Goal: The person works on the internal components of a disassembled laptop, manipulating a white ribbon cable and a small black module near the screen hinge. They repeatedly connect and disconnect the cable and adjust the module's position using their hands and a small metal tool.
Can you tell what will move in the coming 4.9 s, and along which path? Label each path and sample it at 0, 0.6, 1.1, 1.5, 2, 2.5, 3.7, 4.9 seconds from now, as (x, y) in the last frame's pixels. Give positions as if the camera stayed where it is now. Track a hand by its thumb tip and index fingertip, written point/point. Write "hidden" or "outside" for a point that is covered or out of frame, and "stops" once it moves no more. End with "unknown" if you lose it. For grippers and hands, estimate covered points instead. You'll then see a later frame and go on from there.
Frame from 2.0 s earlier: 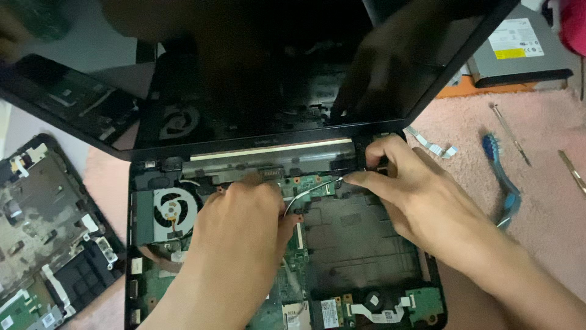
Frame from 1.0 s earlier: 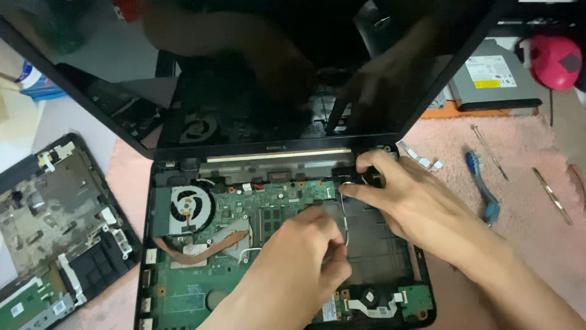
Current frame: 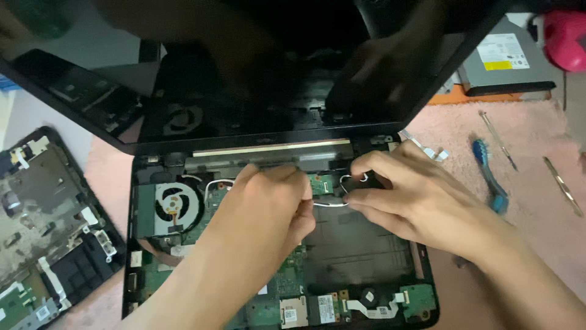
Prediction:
thin white and black cable: (319, 204) (315, 194) (317, 181) (314, 187) (308, 199) (250, 176) (258, 165) (253, 178)
left hand: (301, 205)/(298, 212) (295, 189)/(288, 207) (303, 174)/(293, 189) (297, 187)/(292, 199) (293, 201)/(284, 214) (295, 214)/(324, 195) (287, 208)/(309, 204) (281, 210)/(309, 209)
right hand: (358, 208)/(353, 202) (348, 206)/(348, 199) (344, 196)/(343, 189) (340, 194)/(338, 189) (344, 191)/(349, 186) (347, 192)/(354, 195) (347, 192)/(341, 189) (342, 189)/(344, 199)

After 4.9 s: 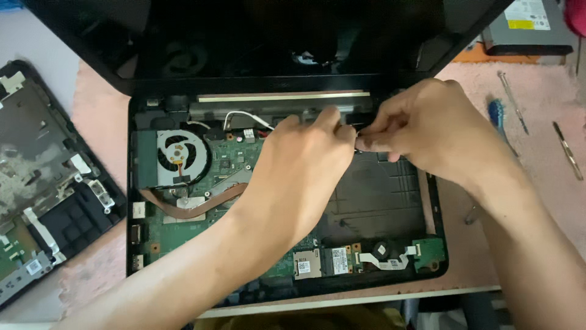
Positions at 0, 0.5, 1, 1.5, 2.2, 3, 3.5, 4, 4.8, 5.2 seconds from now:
thin white and black cable: (267, 126) (265, 127) (268, 133) (270, 142) (260, 140) (325, 153) (320, 154) stops
left hand: (296, 162)/(326, 161) (293, 168)/(325, 155) (305, 163)/(333, 154) (318, 176)/(335, 158) (289, 184)/(317, 179) (309, 154)/(294, 168) (304, 157)/(287, 177) (299, 160)/(290, 170) (297, 162)/(293, 174) (304, 161)/(296, 177)
right hand: (363, 140)/(364, 151) (358, 144)/(366, 152) (361, 148)/(372, 155) (369, 148)/(366, 141) (363, 143)/(373, 157) (369, 139)/(370, 151) (360, 140)/(365, 145) (361, 142)/(369, 145) (363, 135)/(366, 145) (374, 152)/(363, 152)

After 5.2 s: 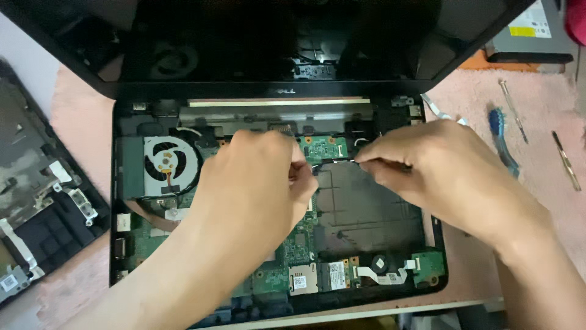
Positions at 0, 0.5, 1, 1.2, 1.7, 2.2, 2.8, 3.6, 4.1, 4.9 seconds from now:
thin white and black cable: (317, 165) (319, 164) (319, 161) (318, 159) (313, 168) (314, 200) (279, 192) (309, 172) (326, 176) (294, 188)
left hand: (300, 173)/(292, 190) (305, 169)/(300, 194) (298, 164)/(290, 188) (300, 163)/(284, 189) (307, 179)/(281, 221) (305, 230)/(269, 273) (271, 203)/(250, 244) (296, 176)/(299, 217) (312, 170)/(305, 228) (282, 203)/(286, 226)
right hand: (374, 165)/(362, 164) (374, 172)/(359, 163) (378, 167)/(360, 164) (358, 171)/(345, 164) (348, 169)/(337, 162) (337, 182)/(325, 170) (333, 210)/(329, 174) (321, 213)/(326, 168) (331, 210)/(335, 165) (345, 219)/(317, 168)

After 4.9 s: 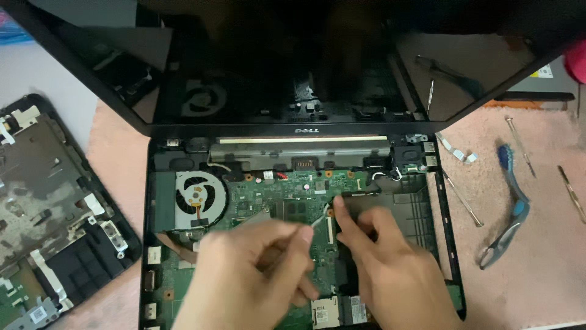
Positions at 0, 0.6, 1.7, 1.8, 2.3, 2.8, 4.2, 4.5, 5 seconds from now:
thin white and black cable: (318, 221) (348, 240) (368, 254) (369, 255) (385, 250) (369, 259) (364, 251) (358, 250) (358, 256)
left hand: (309, 237)/(312, 259) (353, 269)/(346, 294) (315, 247)/(320, 221) (317, 246)/(319, 238) (315, 237)/(322, 225) (308, 231)/(327, 212) (335, 226)/(326, 225) (335, 222)/(326, 215) (332, 238)/(335, 214)
right hand: (365, 251)/(339, 200) (365, 252)/(340, 205) (363, 235)/(339, 217) (350, 234)/(340, 218) (358, 245)/(338, 222) (358, 235)/(336, 215) (365, 239)/(355, 225) (360, 242)/(350, 230) (356, 247)/(346, 240)

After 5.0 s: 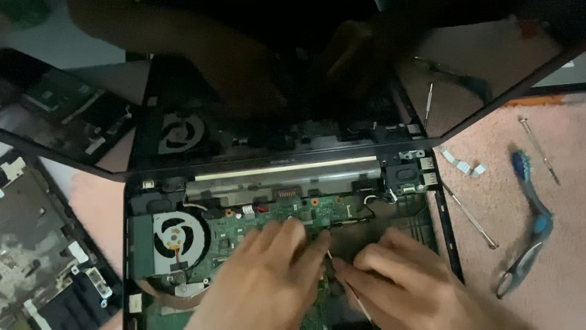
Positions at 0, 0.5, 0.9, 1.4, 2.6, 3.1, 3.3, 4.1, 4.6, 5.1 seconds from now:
thin white and black cable: (351, 290) (357, 289) (358, 293) (357, 294) (358, 293) (332, 261) (334, 259) (332, 278) (330, 291) (330, 294)
left hand: (323, 268)/(327, 240) (294, 242)/(301, 246) (295, 247)/(299, 244) (309, 265)/(302, 255) (290, 264)/(301, 244) (288, 261)/(305, 246) (291, 264)/(300, 248) (287, 265)/(323, 235) (303, 266)/(320, 233) (311, 267)/(322, 231)
right hand: (346, 282)/(334, 274) (345, 277)/(332, 266) (342, 279)/(331, 268) (341, 277)/(329, 271) (353, 285)/(337, 279) (340, 290)/(332, 271) (347, 282)/(340, 279) (342, 304)/(324, 277) (431, 237)/(423, 220) (441, 206)/(434, 198)

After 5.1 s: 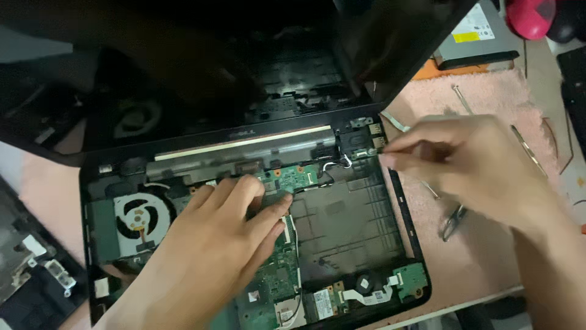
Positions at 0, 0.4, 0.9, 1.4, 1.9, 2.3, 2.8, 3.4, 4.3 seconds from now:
thin white and black cable: (298, 254) (295, 271) (289, 241) (292, 250) (298, 256) (297, 253) (297, 256) (297, 246) (299, 249)
small metal screwdriver: (463, 101) (463, 101) (463, 101) (482, 107) (503, 114) (433, 142) (389, 160) (427, 146) (389, 192)
left hand: (278, 232)/(287, 199) (290, 225)/(302, 189) (291, 218)/(310, 186) (293, 224)/(302, 192) (321, 212)/(321, 171) (330, 199)/(325, 165) (326, 195)/(329, 166) (320, 187)/(329, 163) (320, 187)/(331, 162)
right hand: (389, 165)/(383, 159) (505, 157)/(495, 158) (531, 172)/(520, 167) (479, 111)/(478, 98) (508, 91)/(497, 90) (427, 145)/(421, 133) (376, 169)/(374, 159) (409, 147)/(405, 145) (360, 179)/(354, 162)

